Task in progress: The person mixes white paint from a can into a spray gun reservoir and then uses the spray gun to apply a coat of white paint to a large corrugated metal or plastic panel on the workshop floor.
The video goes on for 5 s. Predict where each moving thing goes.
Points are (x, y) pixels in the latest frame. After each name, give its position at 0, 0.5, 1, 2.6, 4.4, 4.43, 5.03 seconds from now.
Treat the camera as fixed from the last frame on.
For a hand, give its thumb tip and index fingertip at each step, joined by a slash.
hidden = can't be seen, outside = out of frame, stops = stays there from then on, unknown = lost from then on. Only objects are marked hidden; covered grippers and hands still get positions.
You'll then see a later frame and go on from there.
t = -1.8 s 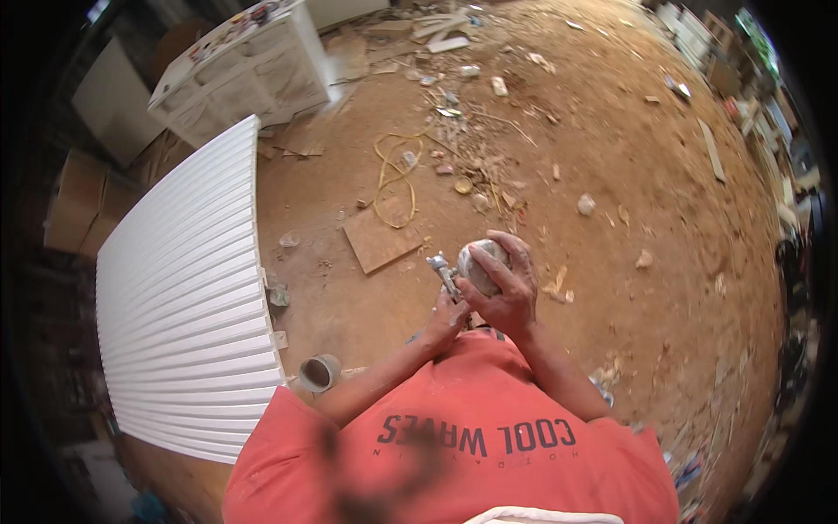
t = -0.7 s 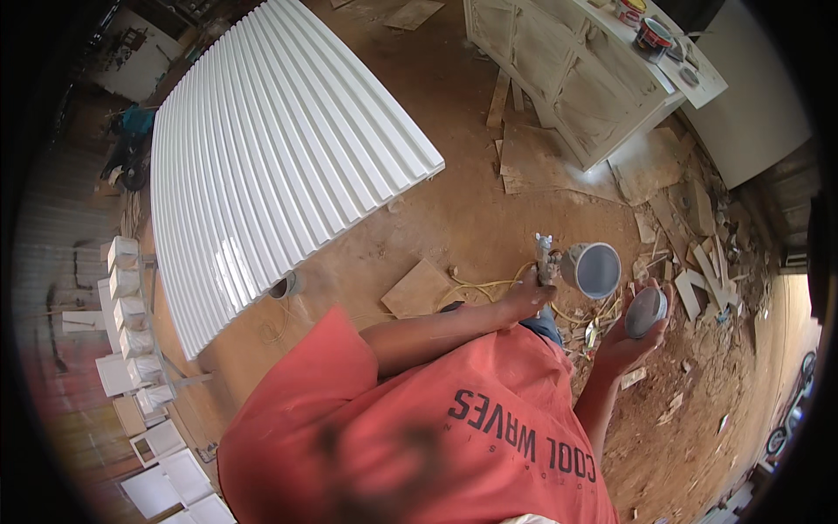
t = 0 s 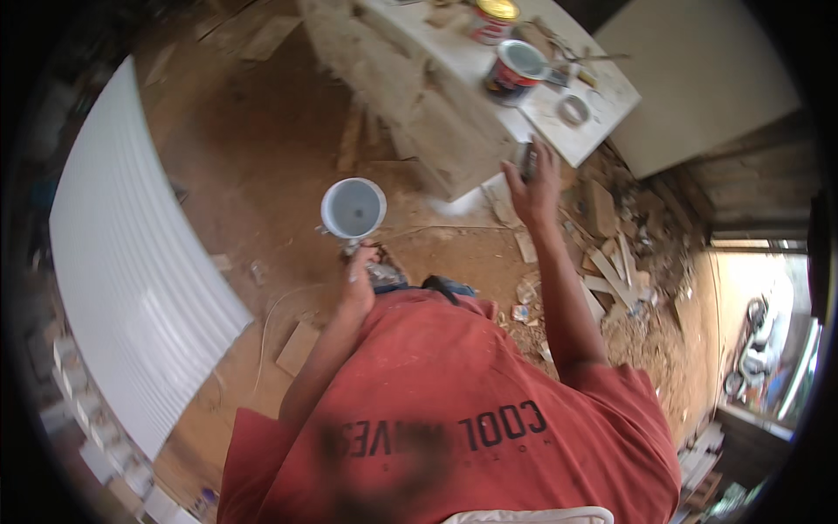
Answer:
metal spray gun with paint cup: (351, 241) (390, 186) (431, 159) (361, 184) (337, 213) (338, 213) (364, 205)
round paint-stained spray cup lid: (528, 161) (547, 122) (539, 125) stops
open red and black paint can: (516, 72) (516, 72) (518, 68) (356, 115) (525, 72) stops
long flat stirring stick: (587, 59) (587, 59) (580, 53) (286, 74) (598, 62) (598, 61) (591, 58)
long thin air hose: (275, 308) (284, 302) (317, 261) (271, 311) (286, 325) (287, 326) (284, 313)
left hand: (370, 250)/(369, 240) (413, 197)/(407, 192) (450, 162)/(441, 164) (383, 184)/(373, 187) (364, 211)/(355, 204) (365, 212)/(355, 204) (385, 206)/(376, 197)
right hand: (509, 164)/(537, 136) (528, 119)/(563, 95) (506, 87)/(533, 54) (389, 132)/(342, 108) (511, 80)/(546, 56) (511, 80)/(547, 55) (528, 135)/(542, 108)

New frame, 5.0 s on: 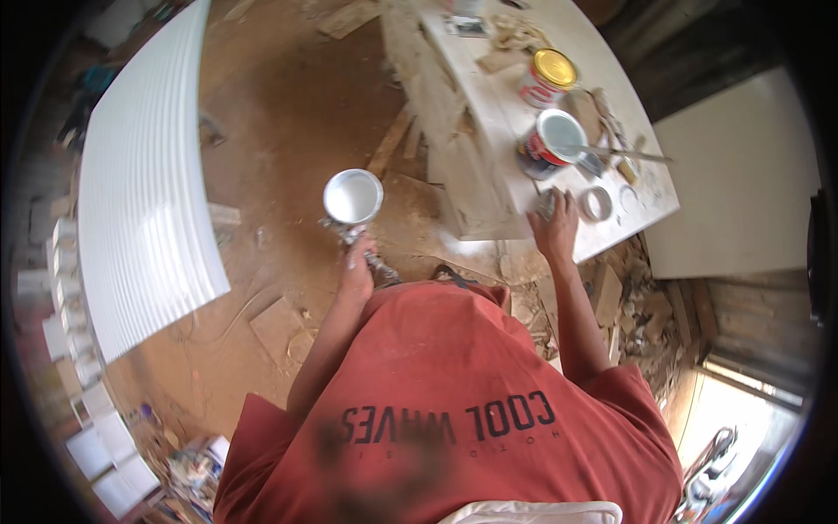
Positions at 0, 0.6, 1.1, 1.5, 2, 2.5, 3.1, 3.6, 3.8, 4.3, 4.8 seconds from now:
metal spray gun with paint cup: (350, 232) (387, 242) (400, 259) (372, 244) (310, 235) (257, 150) (251, 123) (242, 196) (220, 151) (217, 176) (202, 151)
round paint-stained spray cup lid: (547, 203) (390, 218) (417, 241) (388, 197) (305, 186) (227, 108) (232, 79) (204, 156) (183, 116) (173, 143) (162, 120)
long thin air hose: (249, 304) (237, 324) (247, 325) (242, 328) (218, 314) (324, 228) (307, 189) (323, 218) (312, 187) (304, 202) (299, 190)
left hand: (367, 240)/(364, 227) (412, 256)/(410, 247) (427, 274)/(425, 271) (396, 248)/(384, 241) (325, 235)/(328, 227) (306, 349)/(308, 349) (303, 319)/(310, 320) (298, 201)/(305, 190) (288, 170)/(295, 160) (281, 178)/(285, 165) (274, 168)/(279, 156)
right hand: (535, 211)/(559, 187) (395, 249)/(373, 211) (417, 269)/(402, 241) (416, 261)/(411, 191) (337, 259)/(323, 242) (263, 160)/(277, 157) (255, 133)/(266, 134) (250, 200)/(268, 204) (227, 162)/(245, 167) (220, 186)/(238, 179) (209, 164)/(227, 170)

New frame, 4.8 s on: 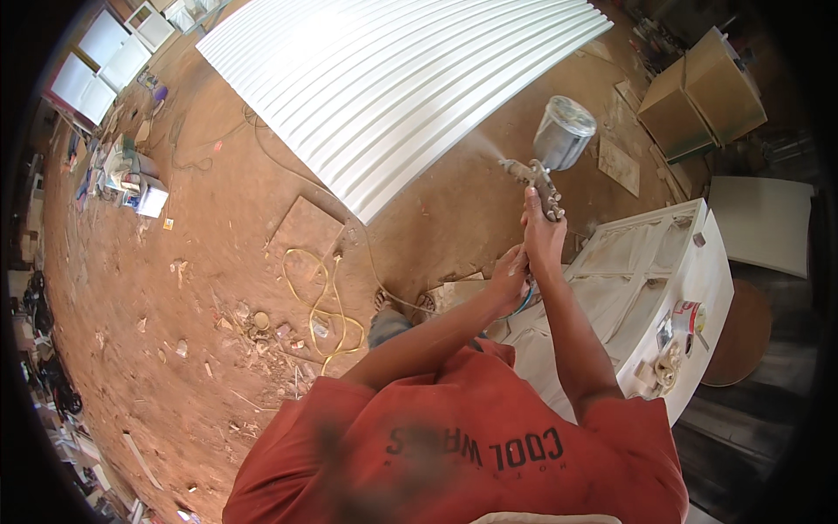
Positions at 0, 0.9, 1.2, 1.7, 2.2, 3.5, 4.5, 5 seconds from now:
metal spray gun with paint cup: (538, 174) (491, 159) (532, 114) (389, 204) (351, 193) (301, 295) (337, 305) (291, 182)
round paint-stained spray cup lid: (572, 115) (500, 86) (566, 56) (428, 132) (389, 119) (366, 281) (410, 298) (327, 105)
long thin air hose: (524, 301) (466, 318) (402, 288) (267, 312) (236, 297) (224, 283) (271, 303) (228, 293)
left hand: (528, 251)/(536, 247) (407, 329)/(401, 323) (283, 307)/(284, 304) (213, 236)/(217, 236) (195, 220)/(200, 217) (303, 215)/(318, 194) (323, 227)/(336, 209) (209, 220)/(208, 216)
right hand: (528, 192)/(524, 214) (479, 176)/(486, 192) (512, 125)/(519, 139) (368, 214)/(386, 235) (326, 207)/(352, 224) (277, 299)/(287, 303) (310, 313)/(325, 316) (267, 199)/(298, 209)

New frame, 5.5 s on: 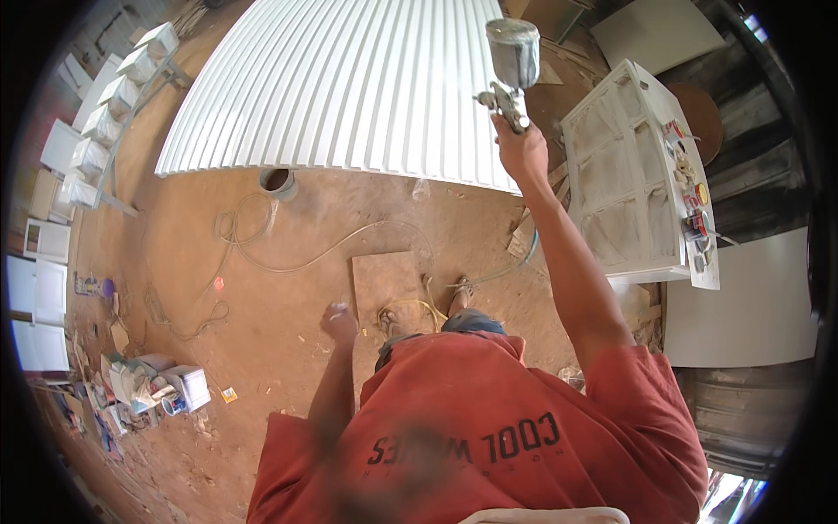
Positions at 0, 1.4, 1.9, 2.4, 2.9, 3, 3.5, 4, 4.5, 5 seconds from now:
metal spray gun with paint cup: (508, 100) (409, 88) (404, 89) (395, 98) (383, 95) (372, 115) (302, 171) (290, 50) (245, 129) (249, 36)
round paint-stained spray cup lid: (512, 30) (426, 26) (423, 27) (417, 34) (392, 33) (384, 52) (318, 93) outside (253, 54) (238, 51)
long thin air hose: (504, 272) (414, 201) (411, 186) (392, 190) (378, 207) (362, 220) (220, 197) (261, 229) (265, 228) (259, 210)
left hand: (347, 307)/(343, 307) (335, 153)/(319, 144) (337, 165)/(318, 160) (320, 200)/(306, 194) (259, 298)/(255, 308) (253, 303)/(250, 312) (228, 309)/(226, 308) (246, 288)/(243, 289) (297, 247)/(301, 253) (289, 256)/(299, 264)
right hand: (498, 119)/(510, 131) (405, 100)/(403, 112) (403, 100)/(404, 114) (392, 110)/(398, 119) (376, 113)/(388, 122) (365, 134)/(381, 144) (285, 192)/(313, 200) (274, 70)/(301, 83) (226, 147)/(257, 159) (233, 51)/(259, 60)

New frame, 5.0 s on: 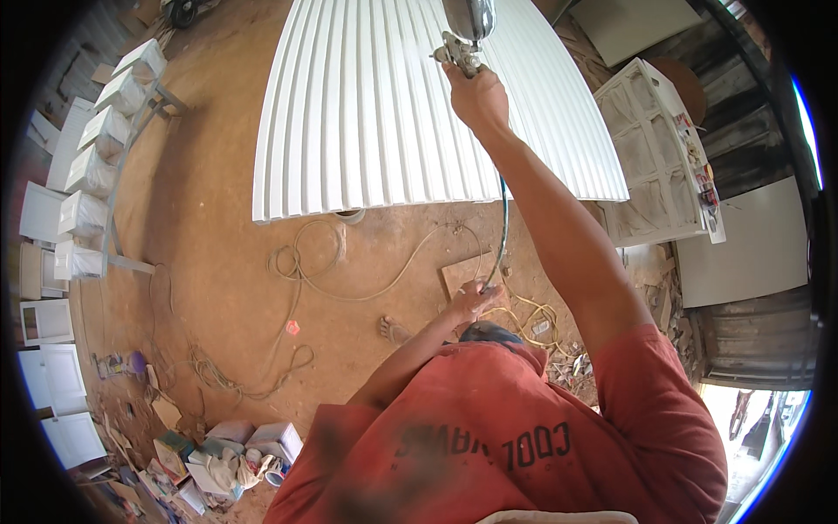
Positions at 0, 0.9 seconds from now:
metal spray gun with paint cup: (463, 52) (463, 137)
round paint-stained spray cup lid: (488, 76) (438, 56)
long thin air hose: (499, 257) (436, 347)
left hand: (497, 292)/(494, 295) (319, 369)/(320, 366)
right hand: (447, 67)/(466, 84) (462, 163)/(480, 177)

